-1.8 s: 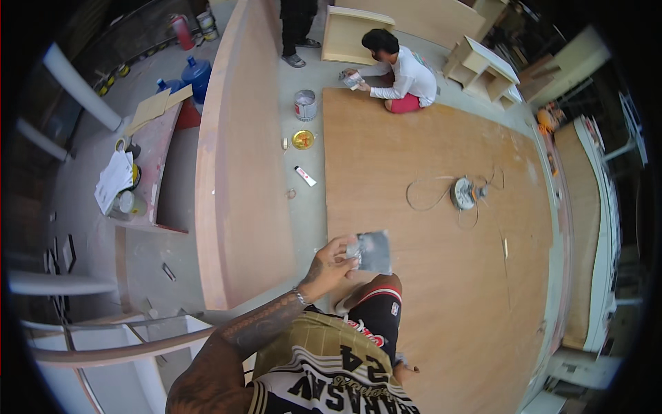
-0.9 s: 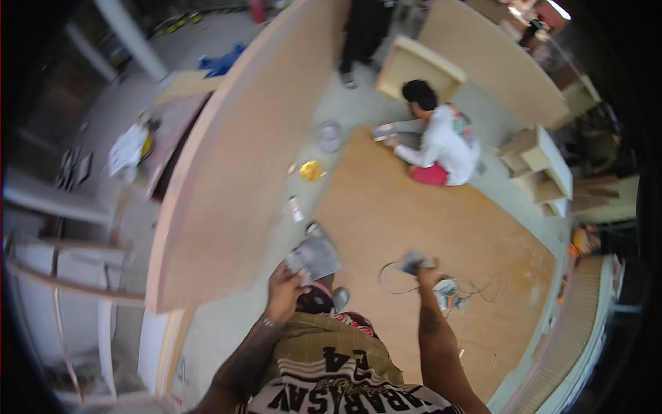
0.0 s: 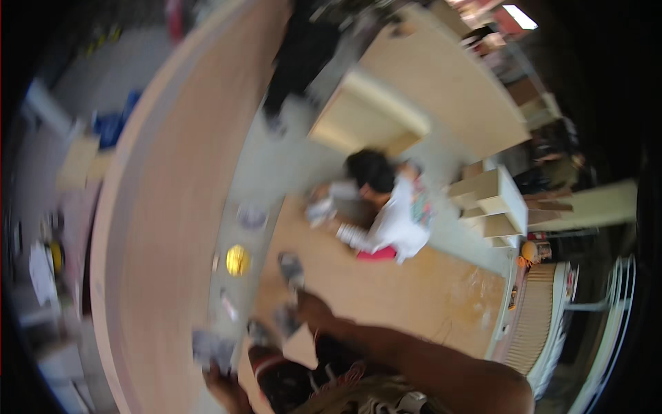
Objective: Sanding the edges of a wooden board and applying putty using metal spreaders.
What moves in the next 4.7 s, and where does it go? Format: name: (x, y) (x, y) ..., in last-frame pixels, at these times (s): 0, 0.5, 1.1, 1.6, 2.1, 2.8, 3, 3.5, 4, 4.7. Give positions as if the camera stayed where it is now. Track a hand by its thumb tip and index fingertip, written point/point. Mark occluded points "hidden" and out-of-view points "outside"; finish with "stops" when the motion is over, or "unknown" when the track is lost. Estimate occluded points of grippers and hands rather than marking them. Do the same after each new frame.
metal putty spreader: (213, 350) (248, 267) (219, 245) (232, 249) (230, 246) (232, 225) (246, 219) (242, 234) (222, 248) (226, 242)
metal putty spreader: (289, 318) (269, 201) (260, 198) (256, 207) (259, 209) (264, 191) (267, 196) (261, 224) (255, 208) (260, 204)
left hand: (210, 360)/(209, 350) (244, 277)/(240, 269) (216, 257)/(211, 247) (226, 255)/(225, 250) (225, 251)/(224, 246) (227, 228)/(228, 225) (239, 219)/(243, 215) (231, 235)/(237, 229) (212, 252)/(213, 246) (219, 246)/(220, 241)
right hand: (287, 302)/(293, 298) (274, 194)/(273, 191) (262, 199)/(256, 195) (263, 208)/(260, 206) (262, 211)/(262, 209) (268, 190)/(263, 189) (275, 196)/(264, 194) (272, 227)/(254, 230) (261, 208)/(252, 207) (265, 204)/(258, 203)

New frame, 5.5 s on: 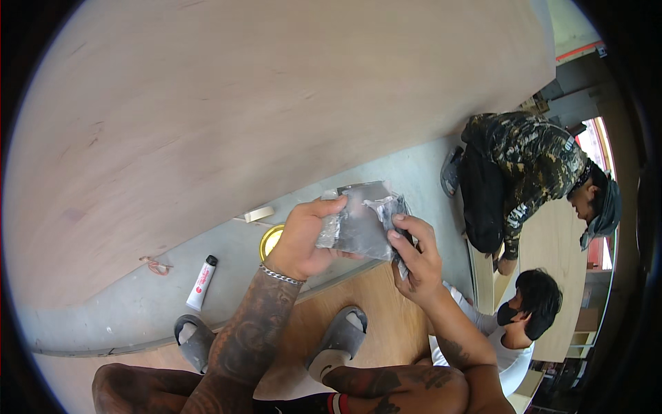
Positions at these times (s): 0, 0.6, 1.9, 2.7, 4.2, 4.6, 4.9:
metal putty spreader: (359, 219) (369, 185) (268, 211) (279, 217) (310, 237) (321, 234) (301, 212)
metal putty spreader: (398, 228) (409, 225) (319, 270) (303, 264) (351, 238) (355, 237) (364, 259)
left hand: (340, 195)/(361, 199) (349, 178)/(357, 161) (243, 188)/(258, 187) (256, 190)/(270, 192) (303, 217)/(307, 219) (306, 213)/(317, 216) (284, 193)/(295, 195)
right hand: (397, 256)/(390, 231) (429, 234)/(428, 213) (338, 275)/(321, 263) (315, 270)/(304, 258) (363, 255)/(343, 240) (367, 258)/(346, 234) (365, 276)/(358, 248)

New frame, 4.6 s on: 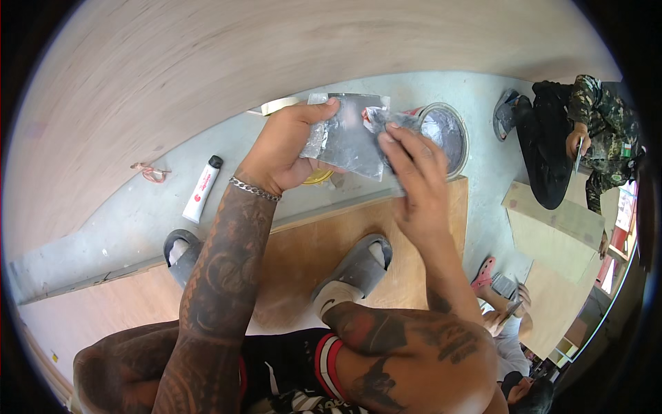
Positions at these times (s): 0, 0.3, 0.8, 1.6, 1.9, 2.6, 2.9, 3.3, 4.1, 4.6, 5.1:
metal putty spreader: (349, 132) (325, 98) (353, 156) (346, 130) (377, 132) (408, 122) (372, 119) (368, 96) (367, 123) (403, 94) (395, 133)
metal putty spreader: (396, 145) (400, 178) (418, 141) (417, 141) (425, 151) (439, 149) (495, 192) (442, 164) (421, 156) (421, 146) (440, 167)
left hand: (332, 101)/(346, 109) (302, 69)/(320, 75) (363, 113)/(360, 127) (344, 89)/(346, 96) (359, 81)/(377, 92) (428, 110)/(410, 112) (367, 76)/(374, 95) (348, 39)/(363, 53) (342, 77)/(365, 85) (400, 84)/(394, 77) (378, 83)/(403, 98)
right hand: (406, 178)/(385, 137) (396, 201)/(395, 162) (435, 159)/(438, 136) (436, 185)/(424, 149) (428, 182)/(425, 137) (453, 165)/(453, 137) (474, 189)/(497, 161) (437, 201)/(435, 161) (422, 196)/(419, 154) (435, 168)/(436, 137) (420, 200)/(430, 184)

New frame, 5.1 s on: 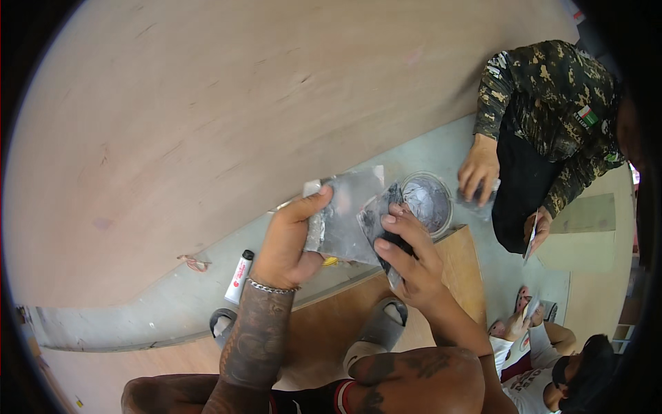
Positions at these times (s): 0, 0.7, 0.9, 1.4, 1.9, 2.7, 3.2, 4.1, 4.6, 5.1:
metal putty spreader: (343, 214) (333, 217) (342, 221) (330, 173) (328, 212) (327, 222) (341, 218) (329, 196) (301, 127) (392, 147)
metal putty spreader: (385, 228) (382, 211) (398, 215) (405, 230) (422, 229) (374, 231) (382, 223) (438, 199) (395, 179) (447, 222)
left hand: (321, 186)/(347, 187) (320, 187)/(333, 194) (324, 187)/(341, 188) (308, 161)/(319, 149) (314, 181)/(328, 192) (320, 201)/(326, 200) (317, 187)/(338, 186) (307, 155)/(322, 175) (257, 88)/(298, 93) (366, 194)/(398, 166)
right hand: (382, 256)/(373, 242) (399, 255)/(373, 230) (403, 257)/(385, 230) (419, 248)/(417, 212) (418, 244)/(432, 212) (391, 264)/(365, 240) (392, 254)/(371, 227) (435, 236)/(459, 193) (419, 224)/(397, 175) (469, 166)/(427, 151)

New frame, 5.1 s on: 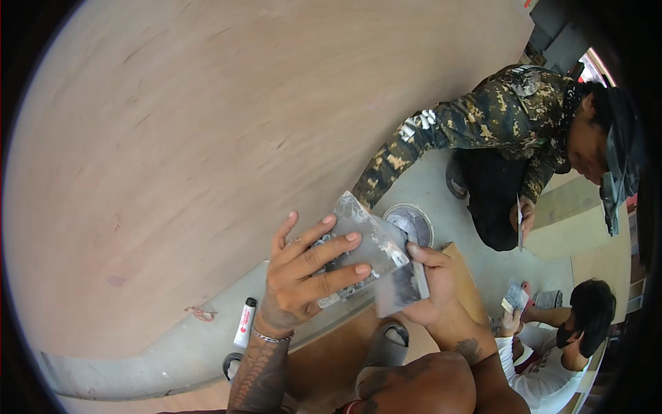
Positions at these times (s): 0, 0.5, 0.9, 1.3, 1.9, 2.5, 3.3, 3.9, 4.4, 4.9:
metal putty spreader: (357, 248) (299, 279) (218, 290) (236, 313) (225, 292) (227, 309) (222, 302) (240, 307) (205, 288) (246, 321)
metal putty spreader: (401, 284) (332, 298) (282, 304) (254, 311) (285, 318) (267, 309) (264, 304) (250, 311) (274, 311) (261, 302)
left hand: (344, 279)/(361, 264) (271, 264)/(294, 258) (196, 277)/(214, 266) (223, 298)/(239, 296) (206, 286)/(219, 277) (214, 313)/(235, 302) (206, 290)/(217, 284) (223, 296)/(237, 291) (190, 292)/(200, 275) (232, 308)/(250, 296)
right hand: (414, 242)/(384, 236) (344, 335)/(322, 342) (316, 330)/(269, 313) (274, 340)/(246, 329) (304, 332)/(276, 312) (274, 320)/(276, 303) (286, 324)/(255, 313) (269, 330)/(239, 323) (279, 325)/(276, 296) (271, 317)/(273, 295)

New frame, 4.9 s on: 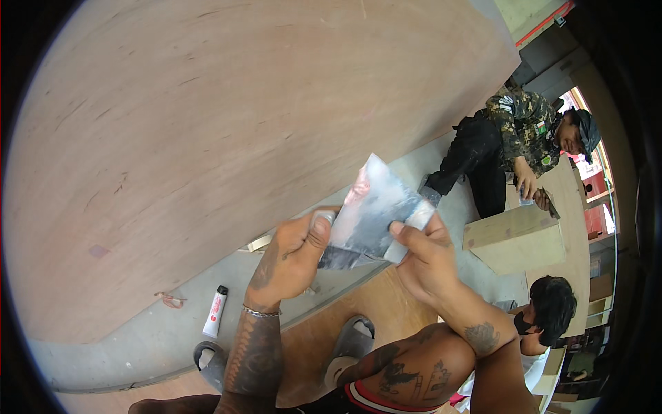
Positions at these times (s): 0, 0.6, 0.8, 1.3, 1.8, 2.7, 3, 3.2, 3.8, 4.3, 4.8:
metal putty spreader: (336, 252) (297, 209) (279, 197) (320, 220) (336, 210) (352, 218) (349, 215) (341, 205) (373, 194) (377, 186) (313, 153)
metal putty spreader: (379, 210) (358, 220) (361, 215) (369, 214) (377, 207) (392, 205) (401, 207) (381, 203) (367, 219) (359, 227) (359, 285)
left hand: (331, 222)/(334, 217) (266, 195)/(289, 184) (246, 190)/(262, 176) (307, 204)/(315, 197) (319, 200)/(338, 192) (352, 205)/(352, 200) (326, 196)/(346, 190) (322, 194)/(343, 185) (343, 180)/(359, 172) (346, 185)/(353, 179) (292, 125)/(310, 127)
right hand: (399, 228)/(399, 198) (382, 255)/(352, 237) (388, 247)/(360, 223) (390, 251)/(364, 229) (399, 243)/(379, 218) (415, 217)/(413, 191) (413, 238)/(405, 231) (398, 238)/(380, 221) (394, 253)/(368, 248) (351, 258)/(342, 247) (368, 273)/(349, 273)

